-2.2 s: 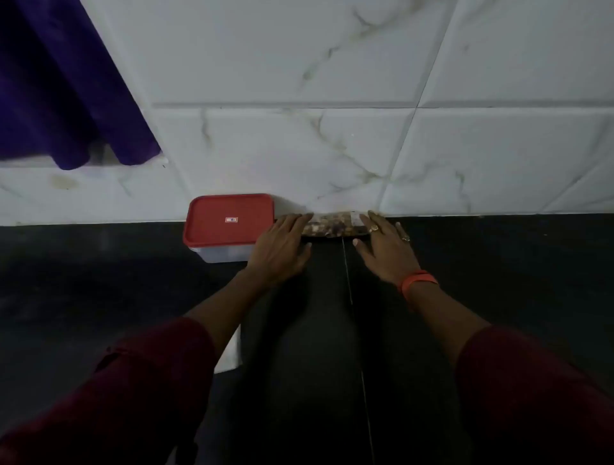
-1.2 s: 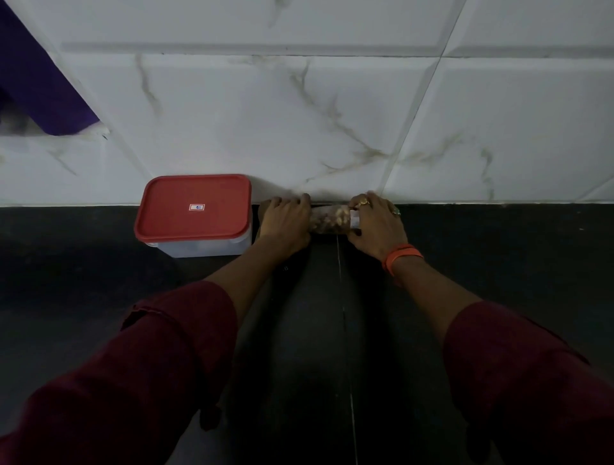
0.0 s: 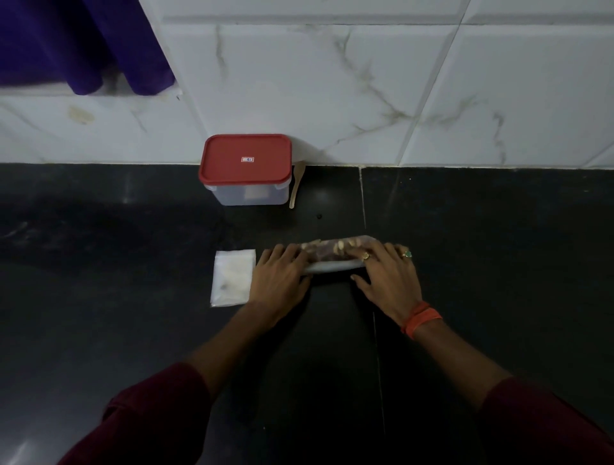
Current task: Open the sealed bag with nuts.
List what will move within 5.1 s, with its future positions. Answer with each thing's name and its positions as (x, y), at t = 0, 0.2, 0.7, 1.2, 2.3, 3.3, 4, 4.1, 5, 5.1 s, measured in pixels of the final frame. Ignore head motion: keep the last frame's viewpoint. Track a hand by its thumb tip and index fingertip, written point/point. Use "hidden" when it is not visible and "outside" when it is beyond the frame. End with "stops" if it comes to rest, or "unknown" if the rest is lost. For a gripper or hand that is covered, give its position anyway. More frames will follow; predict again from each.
clear zip bag of mixed nuts: (333, 254) (331, 262) (333, 276) (334, 284) (326, 298) (338, 293) (334, 289) (334, 289) (328, 298) (326, 295)
left hand: (308, 278)/(306, 259) (311, 291)/(308, 270) (320, 317)/(310, 296) (320, 328)/(316, 316) (306, 328)/(305, 312) (302, 273)/(312, 277) (296, 287)/(301, 267) (299, 292)/(301, 269) (281, 277)/(280, 267) (281, 270)/(280, 266)
right hand: (356, 280)/(359, 255) (353, 293)/(363, 274) (343, 315)/(353, 289) (344, 332)/(348, 314) (335, 311)/(336, 305) (371, 272)/(362, 282) (376, 280)/(370, 267) (377, 280)/(373, 267) (392, 280)/(407, 274) (385, 269)/(395, 269)

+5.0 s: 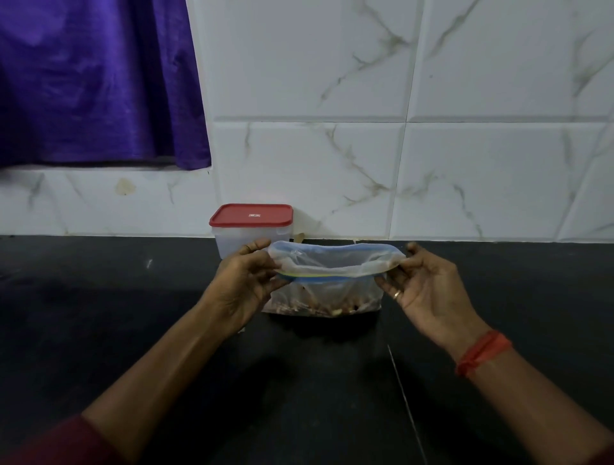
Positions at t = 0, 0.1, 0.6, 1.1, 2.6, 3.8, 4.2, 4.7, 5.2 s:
clear zip bag of mixed nuts: (329, 282) (327, 285) (327, 280) (326, 275) (326, 276) (326, 262) (327, 259) (332, 258) (331, 256)
left hand: (278, 263)/(278, 245) (279, 256)/(278, 254) (280, 239)/(297, 250) (287, 261)/(304, 229) (286, 244)/(289, 242) (292, 244)/(294, 246) (301, 241)/(304, 244) (306, 236)/(306, 238) (286, 226)/(295, 245)
right hand: (397, 262)/(410, 247) (388, 257)/(397, 248) (381, 244)/(382, 237) (379, 248)/(362, 231) (374, 247)/(370, 247) (365, 237)/(377, 233) (361, 242)/(373, 233) (370, 240)/(369, 243) (379, 228)/(372, 232)

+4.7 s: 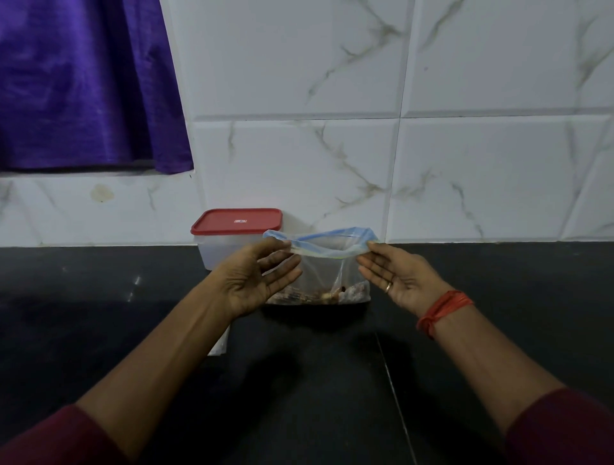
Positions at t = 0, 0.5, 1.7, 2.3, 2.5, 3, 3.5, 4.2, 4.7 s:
clear zip bag of mixed nuts: (322, 268) (321, 266) (320, 283) (316, 282) (315, 276) (316, 280) (312, 283) (315, 280) (318, 276)
left hand: (292, 245)/(292, 247) (271, 234)/(280, 254) (281, 274)/(287, 265) (275, 285)/(291, 257) (273, 265)/(266, 243) (269, 252)/(270, 265) (269, 254)/(274, 265) (270, 273)/(272, 257) (268, 275)/(262, 250)
right hand: (363, 247)/(363, 250) (373, 234)/(366, 238) (365, 250)/(343, 259) (361, 281)/(342, 235) (362, 256)/(357, 242) (364, 246)/(360, 255) (357, 249)/(354, 258) (356, 264)/(356, 249) (370, 276)/(386, 254)

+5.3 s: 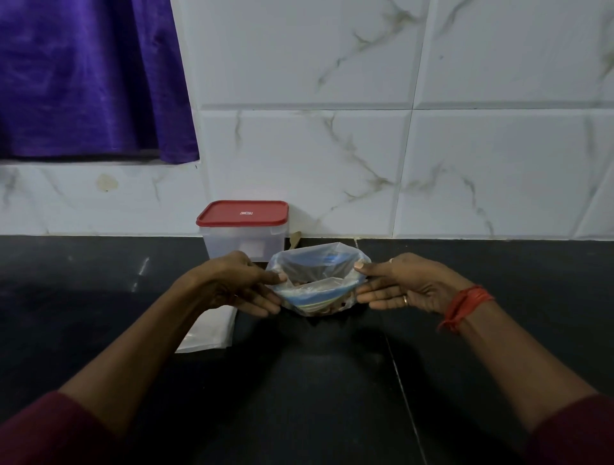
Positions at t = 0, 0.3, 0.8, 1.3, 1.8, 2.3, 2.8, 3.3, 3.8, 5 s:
clear zip bag of mixed nuts: (318, 280) (321, 270) (321, 265) (318, 275) (317, 292) (317, 297) (312, 293) (314, 288) (312, 286) (317, 288)
left hand: (281, 280)/(277, 292) (286, 275)/(284, 271) (281, 267)/(285, 258) (287, 259)/(284, 259) (287, 281)/(278, 269) (310, 283)/(298, 290) (287, 294)/(279, 271) (263, 263)/(274, 275) (272, 277)/(281, 253) (265, 261)/(261, 273)
right hand: (353, 267)/(355, 283) (356, 265)/(355, 263) (358, 266)/(357, 257) (342, 264)/(341, 266) (354, 283)/(341, 269) (345, 286)/(344, 282) (342, 269)/(343, 273) (366, 264)/(365, 254) (361, 285)/(345, 260) (366, 267)/(366, 282)

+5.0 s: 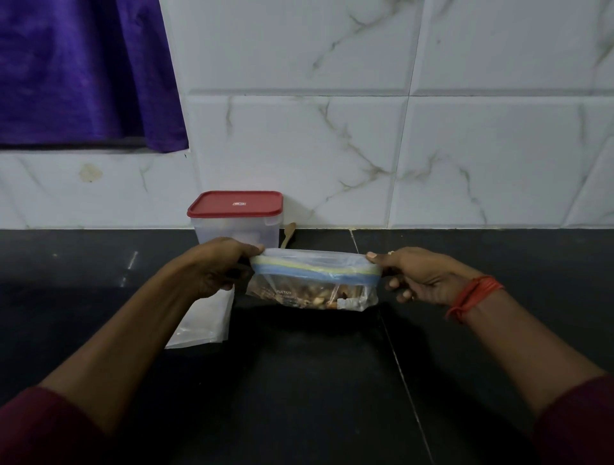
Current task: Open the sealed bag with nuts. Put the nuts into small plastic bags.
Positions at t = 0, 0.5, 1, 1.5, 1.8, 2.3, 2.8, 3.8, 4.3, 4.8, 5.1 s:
clear zip bag of mixed nuts: (315, 279) (320, 277) (321, 279) (317, 267) (319, 265) (319, 282) (318, 274) (323, 290) (319, 287) (309, 287) (309, 287)
left hand: (261, 252)/(257, 265) (276, 260)/(274, 268) (279, 276)/(288, 261) (262, 278)/(264, 246) (267, 270)/(262, 238) (287, 284)/(285, 294) (280, 294)/(279, 270) (272, 285)/(288, 281) (279, 293)/(289, 263) (278, 272)/(281, 268) (263, 220)/(267, 211)
right hand: (364, 257)/(364, 272) (366, 267)/(365, 268) (359, 275)/(364, 259) (372, 271)/(378, 255) (373, 276)/(383, 247) (351, 285)/(364, 271) (358, 290)/(365, 268) (372, 289)/(353, 279) (367, 279)/(347, 266) (355, 250)/(340, 254) (320, 230)/(303, 230)

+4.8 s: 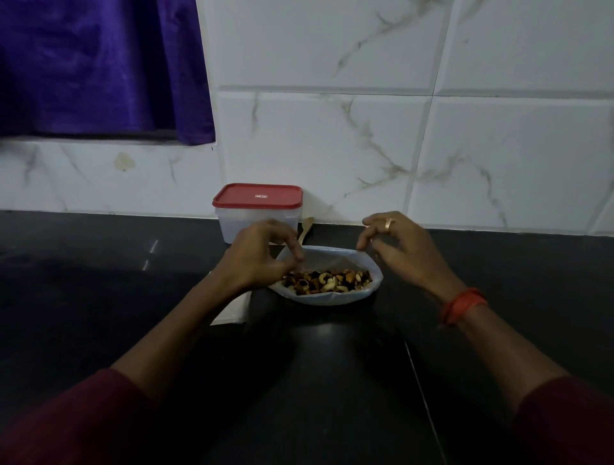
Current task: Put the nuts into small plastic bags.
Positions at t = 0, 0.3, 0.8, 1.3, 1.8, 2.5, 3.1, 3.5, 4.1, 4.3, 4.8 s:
clear zip bag of mixed nuts: (327, 277) (327, 277) (327, 277) (327, 277) (327, 277) (328, 280) (327, 282) (308, 284) stops
small wooden spoon: (305, 230) (305, 230) (303, 234) (335, 219) (367, 236) (359, 268) (348, 270) (356, 273) (367, 277) (367, 277) hidden
small clear plastic bag: (232, 309) (232, 309) (232, 309) (232, 309) (232, 309) (232, 309) (232, 309) (232, 309) (212, 307) (211, 305) (285, 268)
left hand: (297, 261)/(301, 257) (286, 212)/(290, 204) (279, 210)/(283, 206) (286, 211)/(292, 207) (287, 252)/(297, 246) (289, 290)/(301, 249) (293, 282)/(305, 243) (231, 274)/(237, 249) (229, 305)/(230, 266) (222, 296)/(227, 256) (283, 269)/(291, 233)
right hand: (372, 244)/(358, 247) (339, 224)/(322, 224) (315, 235)/(310, 232) (340, 207)/(342, 201) (363, 223)/(379, 201) (362, 267)/(358, 257) (356, 266)/(350, 260) (329, 266)/(326, 263) (302, 297)/(300, 289) (303, 296)/(301, 289) (345, 233)/(331, 253)

